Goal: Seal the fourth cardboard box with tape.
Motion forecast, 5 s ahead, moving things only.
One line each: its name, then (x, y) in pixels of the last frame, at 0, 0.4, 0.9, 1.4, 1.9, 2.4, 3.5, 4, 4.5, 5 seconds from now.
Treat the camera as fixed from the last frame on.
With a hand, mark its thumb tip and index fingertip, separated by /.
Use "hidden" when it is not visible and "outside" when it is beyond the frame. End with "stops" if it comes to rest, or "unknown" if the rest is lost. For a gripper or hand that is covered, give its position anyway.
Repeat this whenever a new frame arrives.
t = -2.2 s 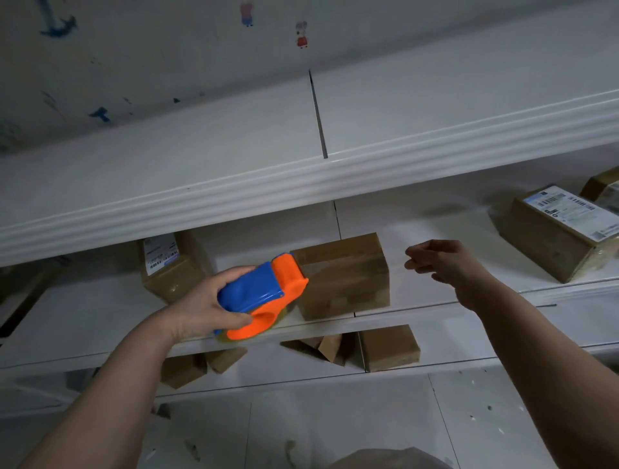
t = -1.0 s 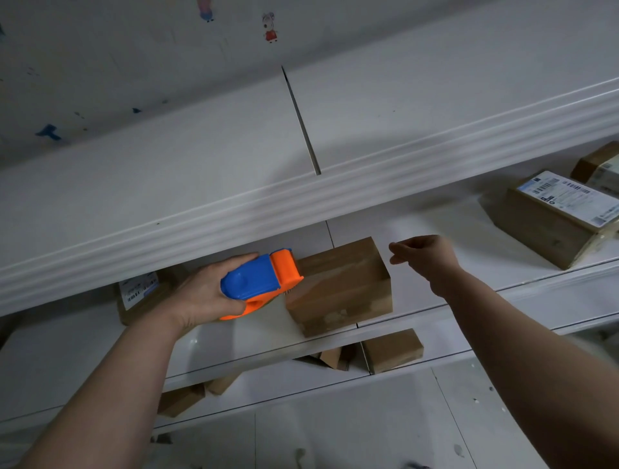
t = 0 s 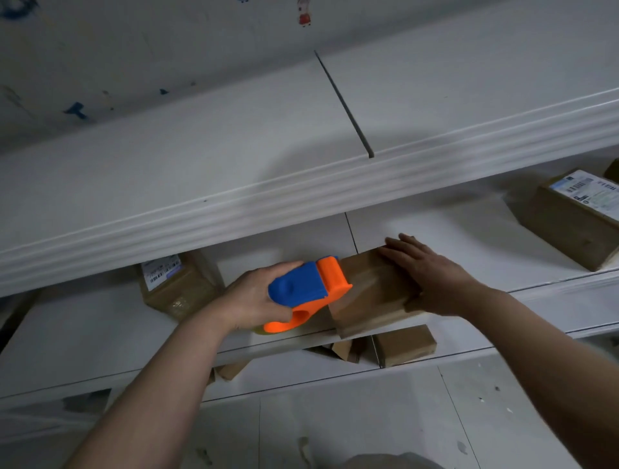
blue and orange tape dispenser: (307, 293) (317, 292) (263, 303) (289, 308) (296, 311) (297, 312) (313, 282) (427, 269) (450, 274) (363, 299)
cardboard box with yellowish label and small hole: (377, 290) (386, 289) (385, 290) (383, 293) (384, 289) (394, 287) (384, 270) (444, 287) (456, 289) (447, 283)
left hand: (291, 319)/(311, 264) (307, 321)/(317, 257) (242, 327)/(267, 278) (273, 323)/(292, 272) (282, 325)/(296, 275) (285, 328)/(296, 276) (306, 315)/(310, 259) (409, 298)/(415, 218) (438, 306)/(444, 218) (345, 331)/(373, 260)
right hand: (404, 305)/(380, 241) (399, 313)/(384, 232) (407, 313)/(384, 231) (402, 309)/(381, 234) (394, 303)/(390, 239) (348, 336)/(335, 272) (384, 300)/(374, 223) (469, 324)/(456, 242) (486, 309)/(444, 225) (486, 300)/(441, 223)

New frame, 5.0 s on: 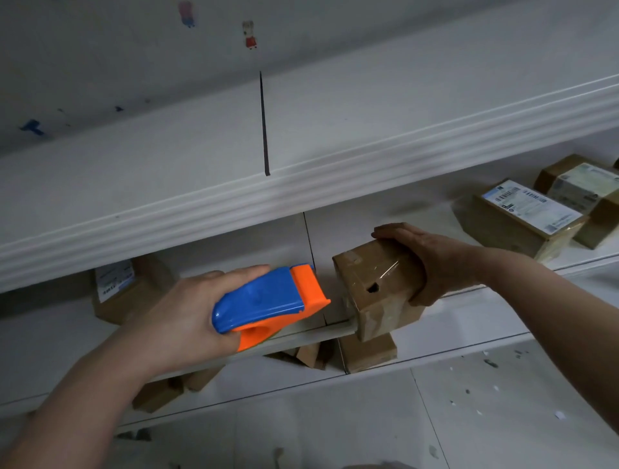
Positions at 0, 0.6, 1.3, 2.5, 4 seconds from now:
blue and orange tape dispenser: (270, 306) (300, 304) (297, 301) (264, 307) (309, 262)
cardboard box with yellowish label and small hole: (378, 289) (375, 279) (369, 278) (358, 300) (365, 279)
left hand: (249, 336)/(281, 270) (284, 319)/(300, 257) (284, 327)/(295, 258) (232, 326)/(265, 272) (280, 284)/(311, 222)
right hand: (410, 304)/(371, 232) (401, 288)/(377, 211) (361, 296)/(327, 218) (389, 322)/(371, 256) (380, 302)/(370, 229)

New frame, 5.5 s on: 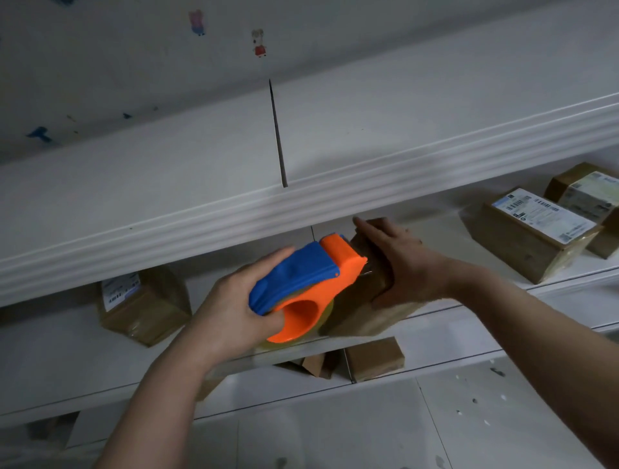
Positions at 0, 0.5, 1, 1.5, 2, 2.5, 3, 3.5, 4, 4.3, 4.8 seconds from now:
blue and orange tape dispenser: (306, 288) (382, 289) (243, 303) (264, 319) (267, 325) (265, 297) (321, 283) (268, 309) (308, 304) stops
cardboard box with yellowish label and small hole: (372, 288) (374, 325) (371, 313) (369, 311) (374, 313) (339, 293) (383, 297) (390, 293) (389, 286) stops
left hand: (280, 314)/(299, 250) (350, 302)/(385, 244) (203, 322)/(246, 269) (230, 330)/(265, 282) (236, 333)/(266, 289) (233, 323)/(254, 258) (274, 300)/(320, 239) (225, 322)/(273, 264) (269, 309)/(310, 257) stops
right hand: (369, 305)/(354, 215) (407, 336)/(396, 255) (410, 336)/(396, 260) (406, 330)/(391, 253) (339, 366)/(319, 293) (341, 321)/(334, 231) (395, 322)/(383, 236) (415, 317)/(400, 236) (407, 307)/(388, 239) (407, 297)/(384, 260) (373, 319)/(361, 269)

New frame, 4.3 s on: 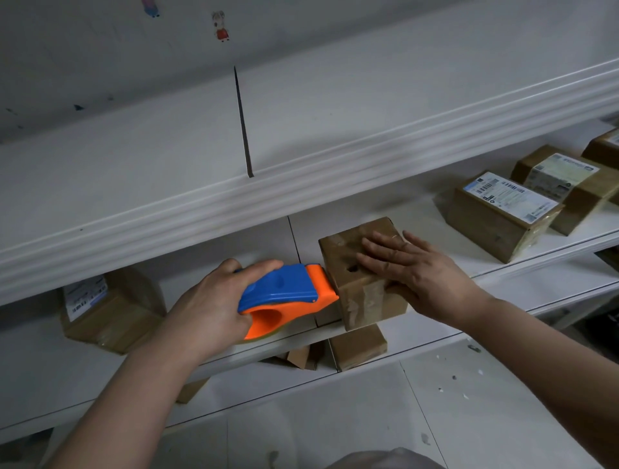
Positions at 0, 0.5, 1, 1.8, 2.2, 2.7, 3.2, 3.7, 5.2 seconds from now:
blue and orange tape dispenser: (284, 299) (283, 302) (284, 310) (337, 293) (248, 299) (259, 312) (256, 316) (309, 280) (351, 289)
cardboard box with yellowish label and small hole: (364, 273) (368, 273) (365, 276) (361, 302) (355, 296) (362, 296) (368, 289) (358, 290) (346, 300)
left hand: (247, 305)/(283, 251) (249, 308)/(281, 252) (252, 319)/(283, 262) (283, 294)/(332, 243) (205, 310)/(250, 266) (222, 321)/(260, 274) (225, 332)/(258, 273) (258, 293)/(300, 227) (315, 284)/(353, 234)
right hand: (385, 284)/(360, 248) (353, 308)/(338, 259) (353, 299)/(329, 213) (388, 322)/(373, 244) (385, 322)/(371, 243) (368, 357)/(342, 276) (320, 319)/(306, 240) (364, 311)/(358, 222) (379, 321)/(367, 235)

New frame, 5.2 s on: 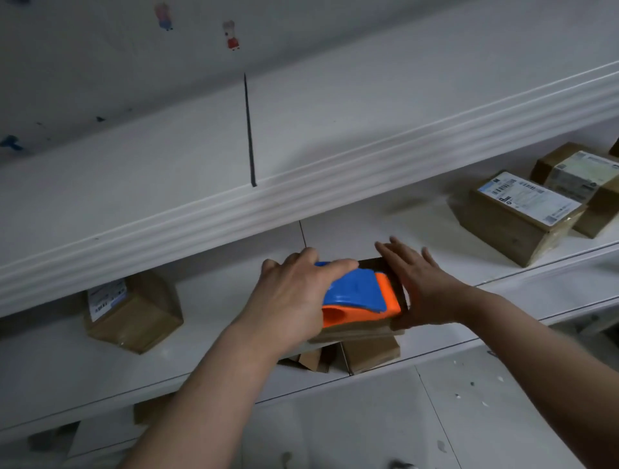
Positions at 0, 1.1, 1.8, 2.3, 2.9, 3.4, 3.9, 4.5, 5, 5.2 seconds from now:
blue and orange tape dispenser: (354, 296) (255, 312) (246, 330) (303, 332) (273, 347) (261, 299) stops
cardboard box with yellowish label and small hole: (354, 305) (357, 297) (385, 288) (387, 288) (390, 288) (388, 289) (382, 295) (387, 294) (367, 291) (362, 260)
left hand: (321, 289)/(358, 240) (216, 319)/(251, 269) (213, 351)/(238, 293) (277, 333)/(293, 297) (261, 340)/(270, 313) (262, 325)/(277, 278) (344, 279)/(324, 259) (354, 280)/(343, 294) (340, 282)/(310, 280) (314, 286)/(305, 266)
right hand: (387, 326)/(376, 239) (351, 343)/(333, 264) (335, 325)/(308, 262) (327, 325)/(307, 265) (337, 327)/(309, 267) (345, 327)/(315, 262) (370, 280)/(376, 232) (400, 280)/(411, 277) (396, 278)/(392, 273) (408, 292)/(411, 245)

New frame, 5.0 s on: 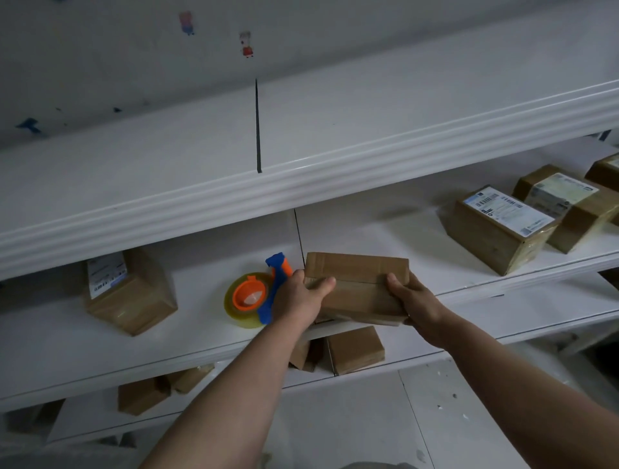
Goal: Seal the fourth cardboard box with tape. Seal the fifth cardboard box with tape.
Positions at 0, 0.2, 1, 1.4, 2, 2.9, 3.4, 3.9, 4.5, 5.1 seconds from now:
cardboard box with yellowish label and small hole: (356, 287) (352, 258) (353, 278) (352, 292) (399, 241) (371, 247) stops
cardboard box with white label and yellow tape: (129, 290) (129, 290) (129, 290) (129, 290) (129, 290) (103, 297) (127, 292) (133, 329) (129, 315) (145, 343)
left hand: (331, 275)/(303, 273) (306, 278)/(299, 260) (336, 276)/(307, 256) (327, 273)/(306, 270) (328, 268)/(323, 252) (128, 292)/(124, 278) (147, 273)/(108, 272) (90, 371)/(120, 314) (86, 346)/(72, 308) (100, 347)/(104, 341)
right hand: (382, 275)/(379, 271) (393, 289)/(399, 246) (388, 266)/(396, 260) (390, 274)/(392, 271) (382, 255)/(414, 218) (196, 309)/(193, 286) (179, 316)/(174, 294) (166, 330)/(194, 284) (161, 304)/(170, 306) (167, 335)/(177, 337)

